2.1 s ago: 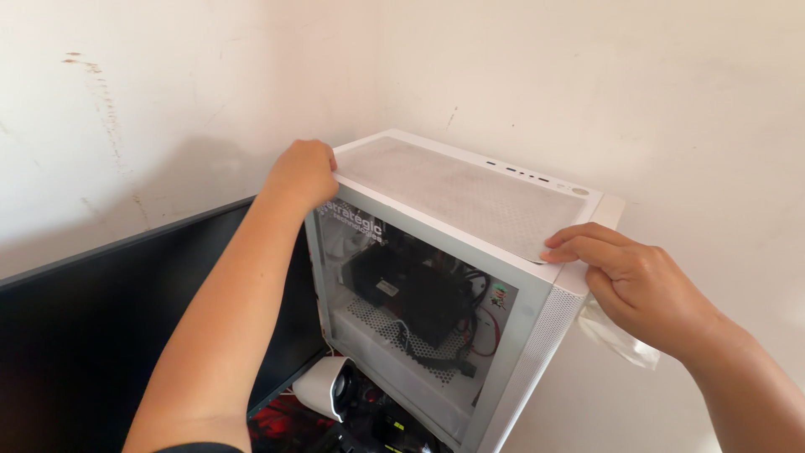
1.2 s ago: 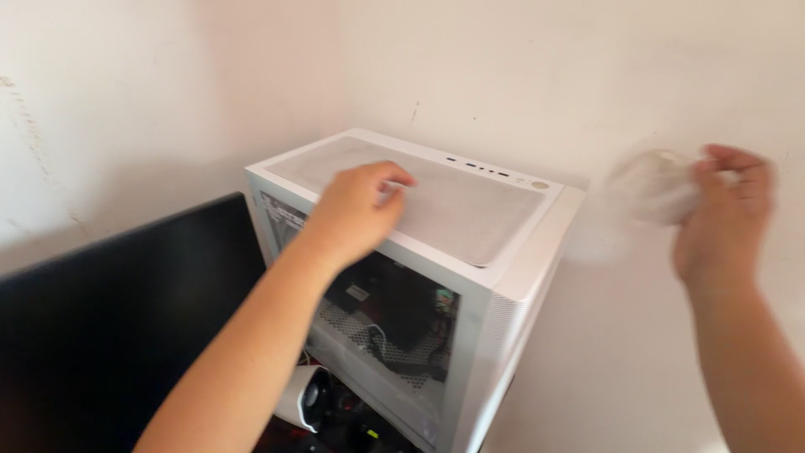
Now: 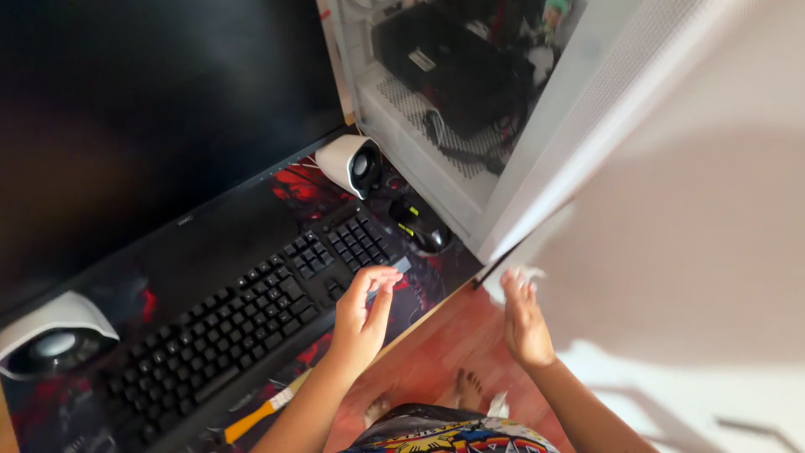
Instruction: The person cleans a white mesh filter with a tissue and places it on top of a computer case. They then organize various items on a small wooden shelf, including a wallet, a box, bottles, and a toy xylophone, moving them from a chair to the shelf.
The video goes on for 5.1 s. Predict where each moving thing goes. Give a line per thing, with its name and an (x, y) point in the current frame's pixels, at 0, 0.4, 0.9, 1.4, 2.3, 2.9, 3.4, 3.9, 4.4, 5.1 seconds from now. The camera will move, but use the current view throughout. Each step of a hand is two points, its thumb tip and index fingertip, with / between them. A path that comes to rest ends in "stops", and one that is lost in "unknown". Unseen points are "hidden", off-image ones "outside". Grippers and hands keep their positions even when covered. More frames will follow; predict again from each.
crumpled white tissue: (522, 279) (483, 278) outside outside outside stops
clear zip bag with dark items: hidden hidden outside outside outside outside outside (354, 451) hidden hidden
left hand: (390, 282)/(394, 275) (398, 320)/(406, 309) (511, 413)/(488, 416) outside outside outside outside outside unknown
right hand: (516, 305)/(507, 274) (487, 297)/(491, 266) outside outside outside outside outside outside/(411, 418) unknown

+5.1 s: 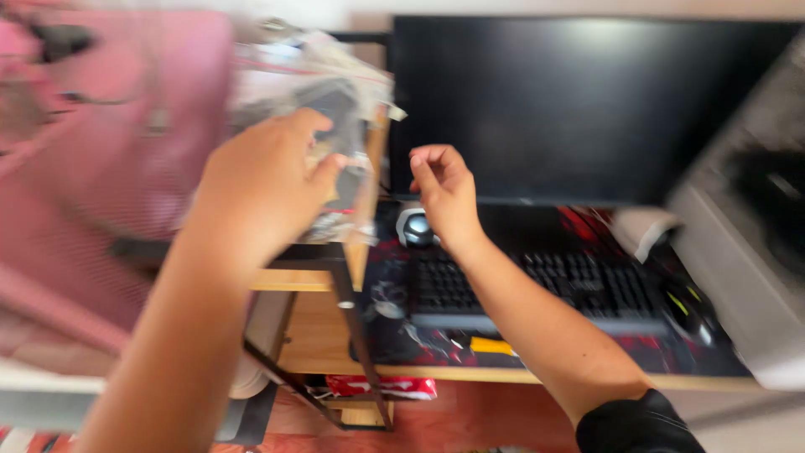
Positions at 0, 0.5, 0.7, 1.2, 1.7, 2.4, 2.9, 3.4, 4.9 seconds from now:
clear zip bag with dark items: (324, 151) hidden hidden hidden hidden hidden hidden (289, 141) (289, 141)
long narrow white box: outside outside outside outside outside outside outside (582, 320) (178, 97)
flat white rectangular box: outside outside outside outside outside outside outside (659, 415) (293, 157)
left hand: (334, 164)/(316, 134) outside/(717, 452) outside outside outside outside outside (565, 374)/(560, 319) (249, 124)/(162, 104)
right hand: (412, 163)/(413, 159) outside/(656, 414) outside outside outside outside outside outside (241, 87)/(234, 99)

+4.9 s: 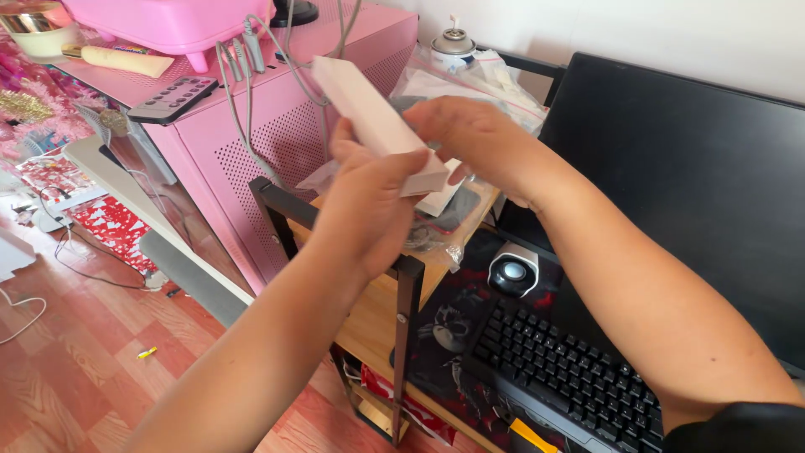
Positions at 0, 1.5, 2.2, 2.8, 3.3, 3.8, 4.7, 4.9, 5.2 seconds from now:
long narrow white box: (377, 123) (406, 138) stops
left hand: (419, 157)/(359, 112) (513, 371)/(536, 358) outside outside outside outside outside outside outside
right hand: (427, 121)/(414, 124) (578, 324)/(584, 302) outside outside outside outside outside outside outside

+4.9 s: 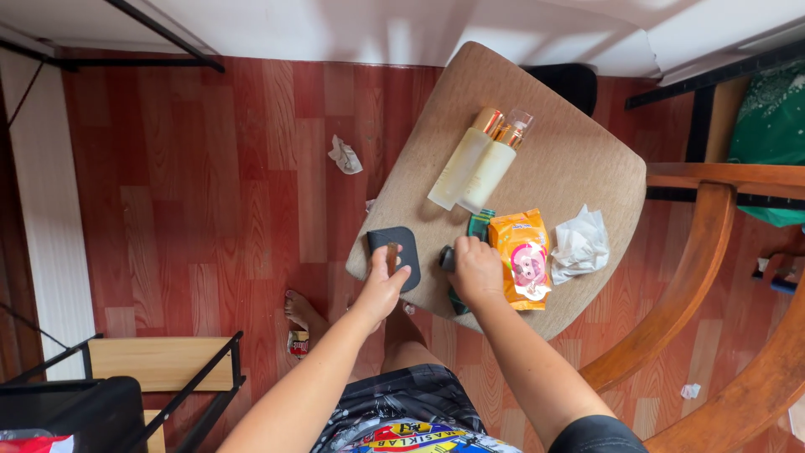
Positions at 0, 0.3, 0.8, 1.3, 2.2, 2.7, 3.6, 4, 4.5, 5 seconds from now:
grey charger adapter: (448, 258) (470, 243) (352, 234) outside outside outside outside hidden hidden hidden
slim black and gold bar: (394, 258) (401, 271) (332, 244) (228, 272) outside outside outside hidden hidden hidden
left hand: (408, 269)/(398, 248) (410, 265)/(411, 263) (318, 262)/(332, 249) outside outside outside outside unknown
right hand: (453, 274)/(460, 249) (452, 250)/(467, 233) (328, 259)/(324, 235) outside outside outside outside unknown

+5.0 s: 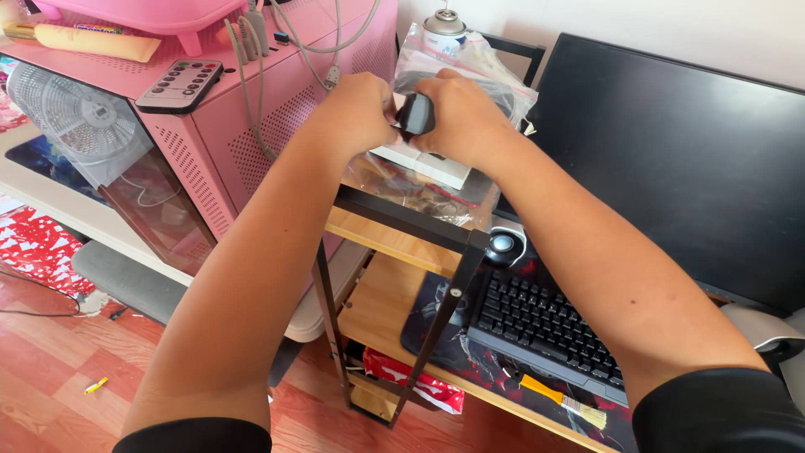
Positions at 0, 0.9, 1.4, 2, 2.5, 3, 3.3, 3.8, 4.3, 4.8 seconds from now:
grey charger adapter: (418, 115) (414, 136) (461, 90) (437, 94) (446, 102) stops
black subwoofer box: (487, 228) (487, 228) (487, 228) (487, 228) (487, 228) (487, 228) (487, 228) (487, 228) (438, 204) (438, 208)
left hand: (392, 141)/(389, 119) (383, 132)/(389, 117) (409, 153)/(395, 121) (418, 154)/(394, 121) (417, 149)/(399, 121) (446, 103)/(429, 96) (633, 291)/(657, 263) (526, 315)/(550, 313) (426, 237)/(381, 232) (424, 229)/(399, 226)
right hand: (416, 150)/(419, 100) (425, 150)/(415, 121) (441, 122)/(475, 75) (420, 114)/(439, 84) (449, 153)/(454, 98) (543, 183)/(552, 214) (584, 302)/(546, 280) (551, 349)/(553, 312) (520, 295)/(523, 275) (498, 246)/(494, 234)

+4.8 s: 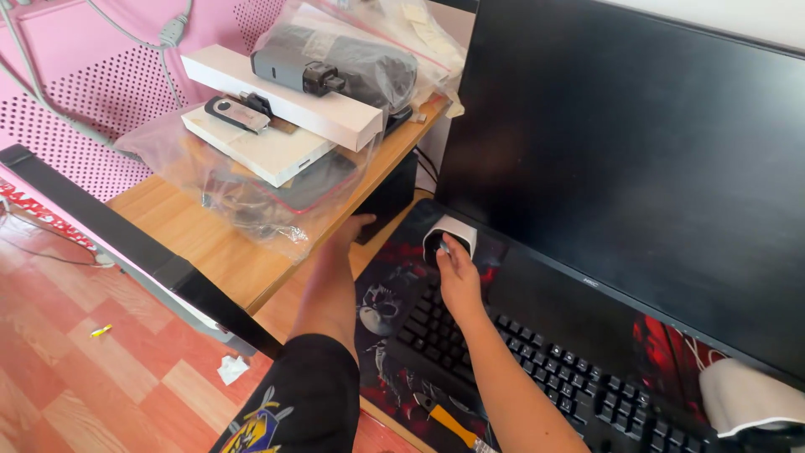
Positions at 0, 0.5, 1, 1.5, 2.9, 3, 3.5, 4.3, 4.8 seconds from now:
black keyboard: (547, 384) (547, 384) (547, 384) (547, 384) (539, 394) (535, 392) (537, 397) (524, 391) (533, 401)
yellow-handled paintbrush: (460, 432) (460, 432) (460, 432) (460, 432) (460, 432) (460, 432) outside outside outside
left hand: (379, 221)/(358, 214) (389, 216)/(367, 208) (418, 256)/(387, 239) (425, 423)/(435, 418) (412, 371)/(396, 323) (411, 370)/(394, 321) outside (396, 367)/(385, 339) (453, 437)/(468, 417)
right hand: (441, 252)/(445, 236) (428, 250)/(432, 237) (447, 365)/(448, 340) outside/(477, 446) outside outside outside outside outside

